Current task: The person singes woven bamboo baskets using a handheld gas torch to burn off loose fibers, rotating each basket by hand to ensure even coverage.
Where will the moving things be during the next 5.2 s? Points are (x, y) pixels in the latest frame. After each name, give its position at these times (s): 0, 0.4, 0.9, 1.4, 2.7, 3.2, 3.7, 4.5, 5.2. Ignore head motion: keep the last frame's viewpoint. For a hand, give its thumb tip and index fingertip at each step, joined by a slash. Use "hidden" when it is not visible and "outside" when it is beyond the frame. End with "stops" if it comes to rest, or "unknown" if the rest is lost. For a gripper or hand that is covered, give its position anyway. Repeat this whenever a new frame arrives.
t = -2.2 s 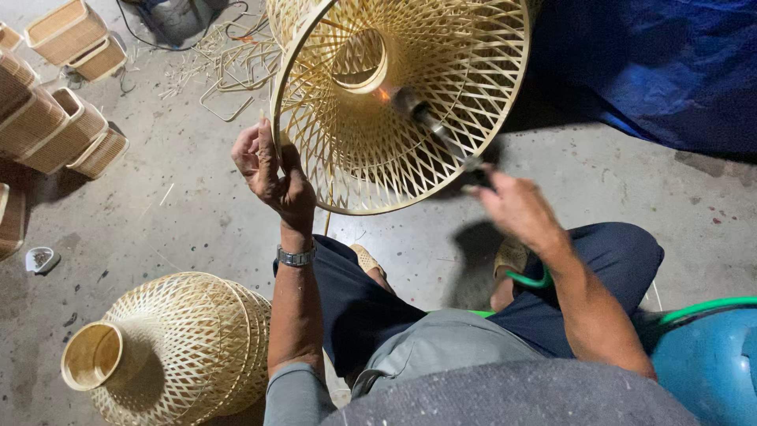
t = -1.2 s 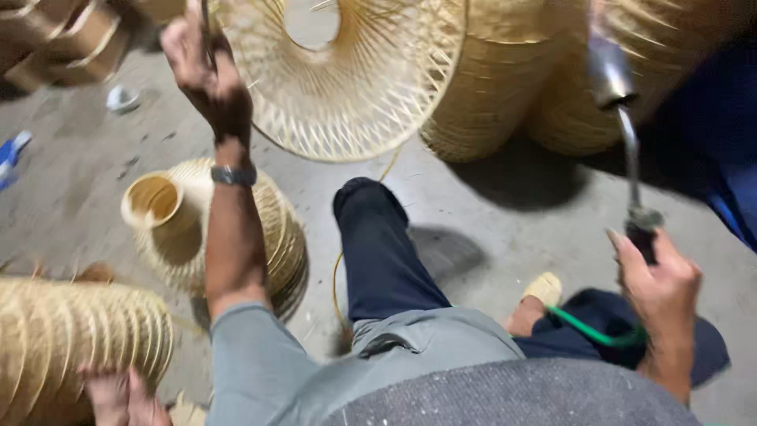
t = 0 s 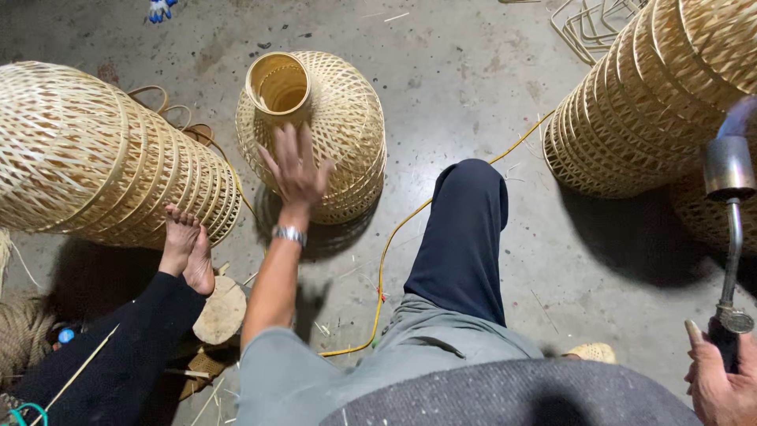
handheld gas torch: (735, 231) outside outside outside outside (709, 199) (702, 204) outside (738, 253)
woven bamboo basket with narrow neck: (310, 121) (305, 119) (361, 140) stops
woven bamboo basket with narrow neck: (724, 33) (724, 33) (724, 33) (724, 33) outside outside outside (715, 20) outside
left hand: (330, 160)/(307, 131) (283, 88)/(281, 93) (340, 109)/(335, 78) (660, 72)/(692, 32) outside (517, 56)/(533, 36) (552, 109)/(557, 82) (680, 98)/(704, 74) (741, 56)/outside
right hand: (700, 338)/(707, 340) (713, 355)/(719, 361) outside outside (745, 350)/outside (669, 320)/(696, 294) (659, 323)/(692, 294) (723, 389)/(754, 368) (703, 371)/(744, 348)

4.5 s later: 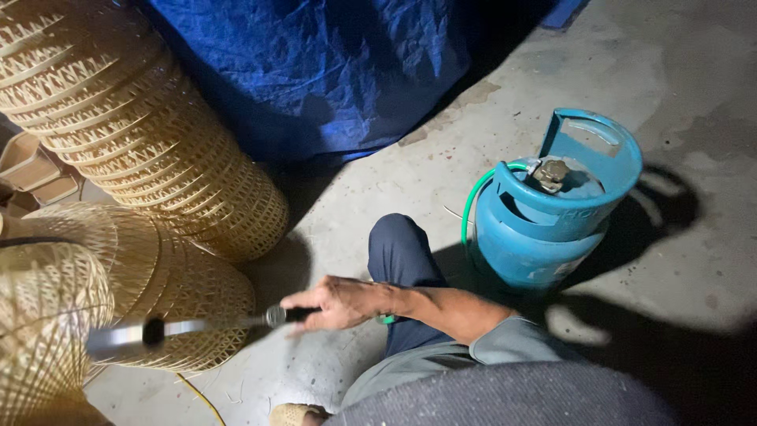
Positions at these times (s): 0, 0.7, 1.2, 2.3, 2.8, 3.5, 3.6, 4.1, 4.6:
handheld gas torch: (201, 325) (184, 355) (204, 270) (200, 280) (196, 283) (184, 318) (182, 284) (187, 320) (204, 261)
woven bamboo basket with narrow neck: (41, 325) outside outside outside outside outside outside outside outside
left hand: (74, 381)/(62, 359) (25, 371)/(19, 339) outside outside outside outside outside outside outside
right hand: (298, 329)/(280, 312) (290, 339)/(269, 317) (286, 308)/(275, 295) (284, 292)/(272, 276) (283, 292)/(275, 281) (281, 312)/(265, 305) (275, 313)/(265, 303) (272, 309)/(253, 297) (280, 288)/(272, 275)

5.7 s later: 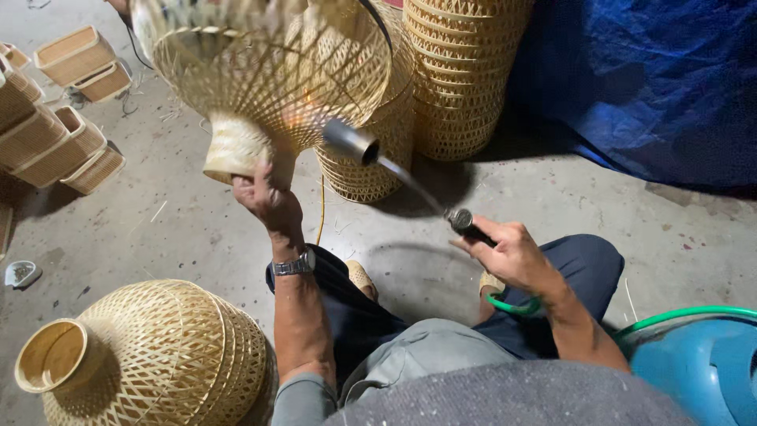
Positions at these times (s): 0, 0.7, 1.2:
handheld gas torch: (405, 179) (407, 154) (403, 166)
left hand: (270, 164)/(258, 146) (293, 172)/(295, 161) (290, 180)/(295, 166)

